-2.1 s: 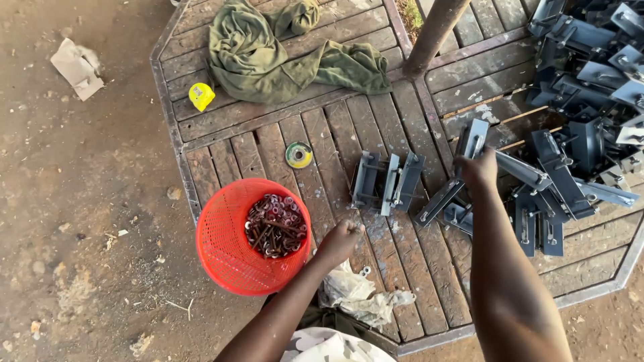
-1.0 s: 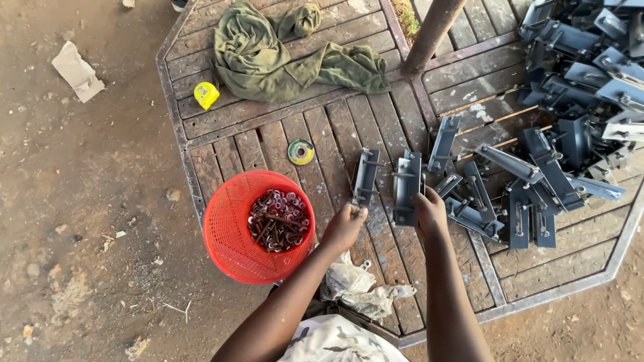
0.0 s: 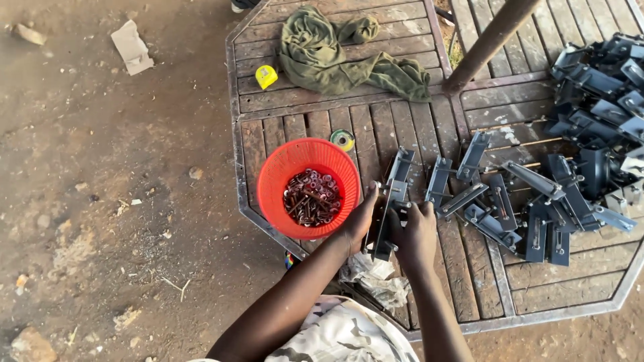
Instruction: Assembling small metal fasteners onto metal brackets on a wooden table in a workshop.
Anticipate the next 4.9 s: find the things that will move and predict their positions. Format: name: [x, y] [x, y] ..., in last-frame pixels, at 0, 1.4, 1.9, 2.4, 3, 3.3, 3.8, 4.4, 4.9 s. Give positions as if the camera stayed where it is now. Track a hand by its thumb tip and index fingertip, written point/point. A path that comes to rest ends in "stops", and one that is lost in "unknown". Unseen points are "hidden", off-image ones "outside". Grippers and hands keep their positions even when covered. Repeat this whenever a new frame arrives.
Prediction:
dark metal bracket with long bolts: [387, 219] [283, 175] [276, 191] [256, 173] [298, 178] [312, 177] [349, 175] [366, 201] [359, 201]
left hand: [364, 182]/[380, 200] [283, 149]/[303, 165] [270, 161]/[292, 175] [246, 146]/[274, 157] [299, 151]/[318, 165] [312, 150]/[331, 169] [373, 155]/[370, 185] [400, 183]/[384, 210] [393, 184]/[374, 207]
right hand: [390, 212]/[402, 212] [338, 217]/[341, 214] [359, 215]/[362, 211] [351, 184]/[349, 188] [328, 236]/[338, 235] [332, 238]/[336, 240] [392, 190]/[391, 190] [411, 216]/[413, 220] [395, 220]/[403, 228]

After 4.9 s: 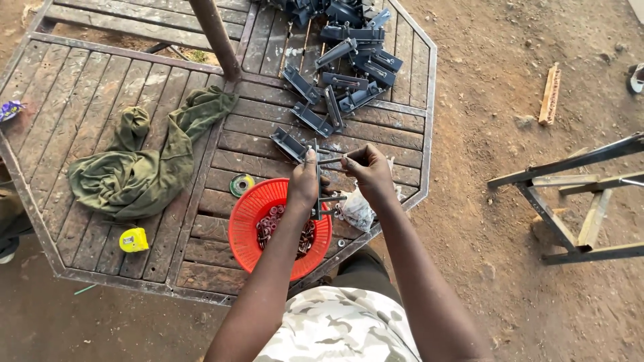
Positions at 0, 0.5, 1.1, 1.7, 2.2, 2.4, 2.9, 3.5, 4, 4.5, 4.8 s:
dark metal bracket with long bolts: [317, 181] [320, 179] [332, 182] [335, 180] [308, 180] [280, 184] [292, 166] [312, 160] [315, 158] [320, 161] [324, 162]
left hand: [311, 149]/[323, 173] [319, 148]/[326, 172] [333, 150]/[337, 173] [337, 154]/[338, 176] [306, 155]/[308, 175] [276, 159]/[283, 179] [291, 142]/[293, 160] [303, 140]/[314, 159] [301, 139]/[319, 157] [308, 142]/[325, 160] [315, 137]/[332, 159]
right hand: [340, 160]/[348, 156] [347, 152]/[347, 162] [360, 149]/[359, 162] [364, 169]/[368, 163] [336, 158]/[338, 154] [305, 161]/[307, 156] [307, 133]/[315, 148] [320, 131]/[328, 138] [328, 119]/[337, 137] [330, 125]/[343, 146] [335, 126]/[344, 146]

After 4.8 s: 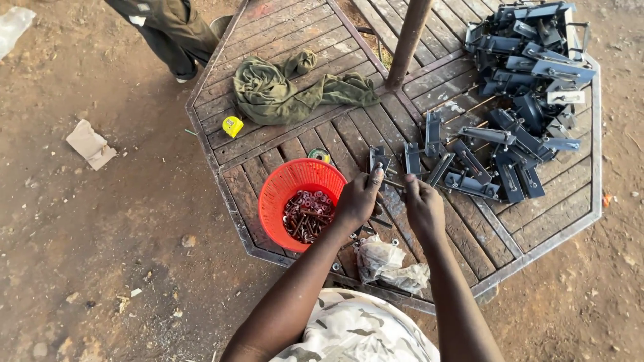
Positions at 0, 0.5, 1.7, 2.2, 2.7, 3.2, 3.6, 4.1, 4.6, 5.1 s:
dark metal bracket with long bolts: [372, 191] [370, 196] [364, 198] [363, 196] [365, 199] [356, 205] [336, 199] [283, 179] [249, 159] [235, 165]
small silver nut: hidden [407, 187] [397, 191] [396, 186] [400, 191] [387, 193] [363, 180] [305, 157] [270, 138] [255, 146]
small silver nut: hidden hidden hidden hidden hidden hidden hidden hidden [276, 173] [258, 179]
left hand: [383, 168]/[382, 196] [384, 170]/[383, 197] [374, 175]/[375, 201] [370, 171]/[375, 197] [375, 172]/[376, 199] [363, 177]/[367, 207] [334, 170]/[346, 196] [274, 152]/[291, 171] [240, 139]/[257, 154] [226, 143]/[242, 160]
right hand: [409, 177]/[403, 199] [440, 203]/[427, 209] [385, 226]/[384, 229] [388, 226]/[385, 217] [390, 219]/[383, 242] [370, 223]/[379, 224] [359, 226]/[362, 215] [307, 193]/[321, 203] [295, 186]/[295, 188] [294, 202]/[301, 199]

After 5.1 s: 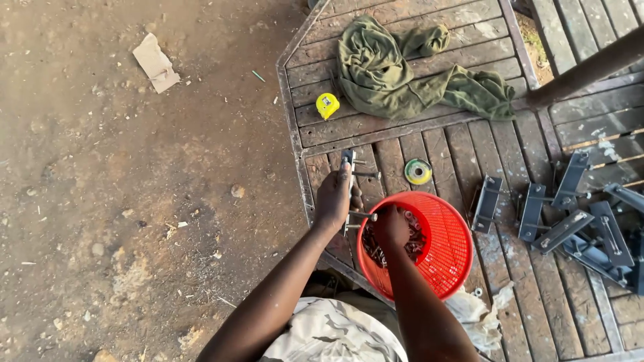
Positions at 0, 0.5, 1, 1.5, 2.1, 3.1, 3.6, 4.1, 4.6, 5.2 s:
dark metal bracket with long bolts: [348, 191] [346, 183] [385, 178] [408, 193] [418, 195] [427, 199] [431, 200] [434, 203] [439, 211] [444, 218]
small silver nut: [378, 175] [378, 166] [421, 160] [448, 173] [458, 178] [470, 189] [474, 189] [478, 195] [483, 205] [487, 214]
small silver nut: [373, 217] [374, 209] [414, 206] [439, 222] [445, 225] [450, 233] [453, 234] [453, 240] [455, 247] [457, 255]
left hand: [346, 164]/[356, 185] [345, 155]/[354, 174] [386, 148]/[396, 169] [411, 160]/[423, 183] [421, 163]/[431, 188] [436, 167]/[443, 192] [437, 167]/[445, 194] [444, 171]/[450, 200] [449, 179]/[454, 206] [454, 187]/[454, 217]
right hand: [378, 218]/[385, 215] [381, 212]/[382, 210] [426, 241]/[423, 225] [433, 238]/[428, 230] [428, 243]/[431, 235] [441, 238]/[426, 242] [441, 238]/[424, 256] [429, 249]/[430, 248] [430, 255]/[432, 250] [428, 258]/[442, 266]

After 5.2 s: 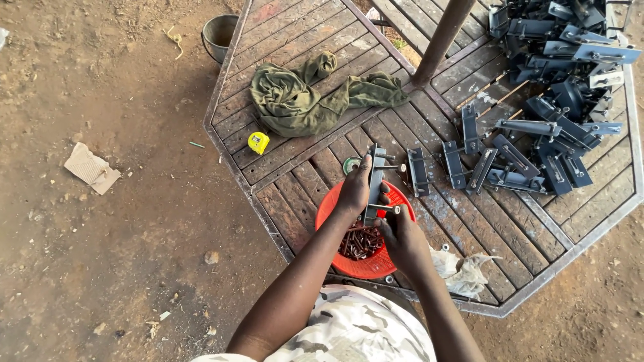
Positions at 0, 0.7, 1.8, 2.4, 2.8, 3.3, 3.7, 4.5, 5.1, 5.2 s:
dark metal bracket with long bolts: [374, 185] [380, 192] [390, 177] [392, 178] stops
left hand: [369, 157]/[382, 181] [374, 160]/[381, 173] [391, 165]/[390, 186] [392, 167]/[392, 187] [390, 169]/[390, 188] [390, 171]/[391, 192] stops
right hand: [374, 221]/[390, 224] [415, 229]/[405, 217] [416, 172]/[416, 166] [422, 173]/[417, 172] [423, 166]/[412, 172] [406, 183]/[406, 185] [425, 178]/[427, 178] [420, 178]/[419, 173] [419, 171]/[419, 178] [428, 166]/[419, 182]

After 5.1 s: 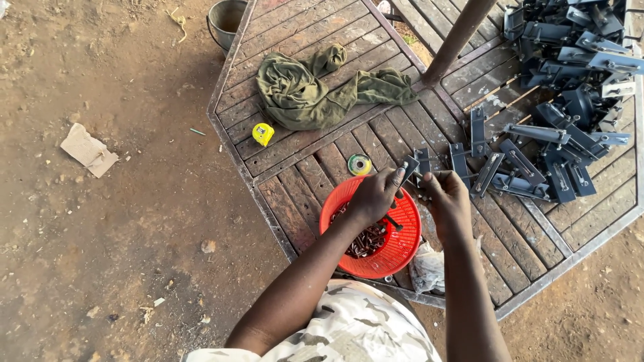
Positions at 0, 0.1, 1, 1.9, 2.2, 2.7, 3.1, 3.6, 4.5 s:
dark metal bracket with long bolts: [399, 182] [399, 183] [397, 184] [396, 187] [401, 195] [441, 184] [492, 202] [531, 211] [531, 211]
dark metal bracket with bolts: [423, 164] [423, 164] [423, 164] [423, 164] [423, 164] [423, 164] [423, 164] [428, 159] [456, 158]
left hand: [401, 171]/[398, 191] [399, 172]/[397, 194] [400, 175]/[395, 195] [401, 173]/[395, 194] [405, 188]/[399, 208] [451, 177]/[428, 181] [463, 184]/[452, 186] [442, 167]/[416, 166] [482, 149]/[449, 151]
right hand: [427, 173]/[426, 180] [437, 168]/[427, 183] [406, 191]/[414, 183] [414, 184]/[412, 184] [414, 195]/[411, 200] [420, 221]/[429, 212] [476, 220]/[478, 221] [534, 222]/[552, 221] [462, 185]/[464, 165]

